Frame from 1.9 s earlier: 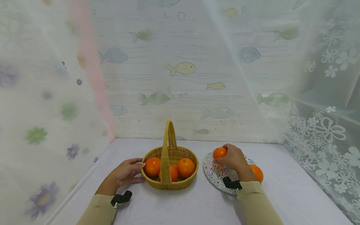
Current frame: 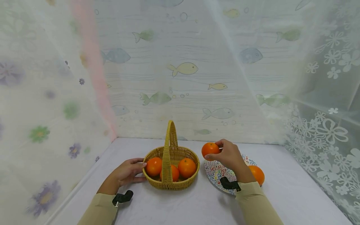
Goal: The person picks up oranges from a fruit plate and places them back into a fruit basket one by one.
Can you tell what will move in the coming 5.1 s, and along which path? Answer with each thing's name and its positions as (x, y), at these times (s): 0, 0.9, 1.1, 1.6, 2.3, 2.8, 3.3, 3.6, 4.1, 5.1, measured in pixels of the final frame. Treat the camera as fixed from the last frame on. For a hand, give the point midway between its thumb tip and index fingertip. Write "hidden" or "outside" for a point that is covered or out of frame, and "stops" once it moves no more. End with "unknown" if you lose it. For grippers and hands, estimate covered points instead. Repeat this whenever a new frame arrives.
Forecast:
small orange: (210, 151) (203, 154) (200, 155) (196, 157) (194, 156) (192, 155) (189, 159) (188, 159) (187, 164) (187, 165)
right hand: (209, 151) (201, 154) (198, 156) (194, 157) (192, 156) (190, 155) (187, 158) (187, 159) (186, 163) (186, 163)

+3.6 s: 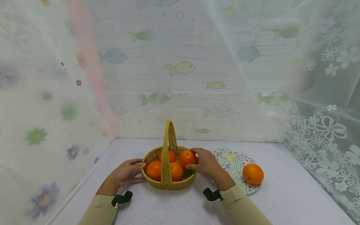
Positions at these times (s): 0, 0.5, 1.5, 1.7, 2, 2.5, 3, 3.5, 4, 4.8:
right hand: (186, 159) (185, 163) (186, 163) (186, 162) (187, 162) (189, 161) (197, 160) (210, 162) (227, 165) (245, 167)

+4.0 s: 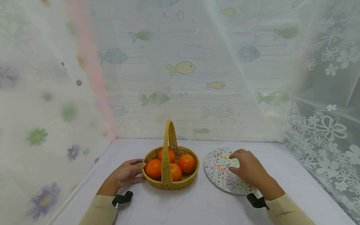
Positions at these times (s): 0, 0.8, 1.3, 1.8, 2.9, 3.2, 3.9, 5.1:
large orange: (253, 174) (252, 174) (252, 173) (253, 173) (241, 159) (238, 156) (230, 148) (210, 139)
right hand: (227, 165) (245, 167) (249, 172) (250, 172) (239, 161) (236, 157) (225, 147) (208, 139)

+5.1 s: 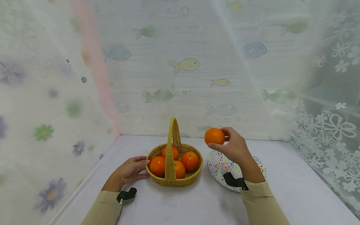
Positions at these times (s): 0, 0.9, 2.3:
large orange: (214, 137) (200, 145) (190, 161)
right hand: (212, 137) (197, 144) (190, 160)

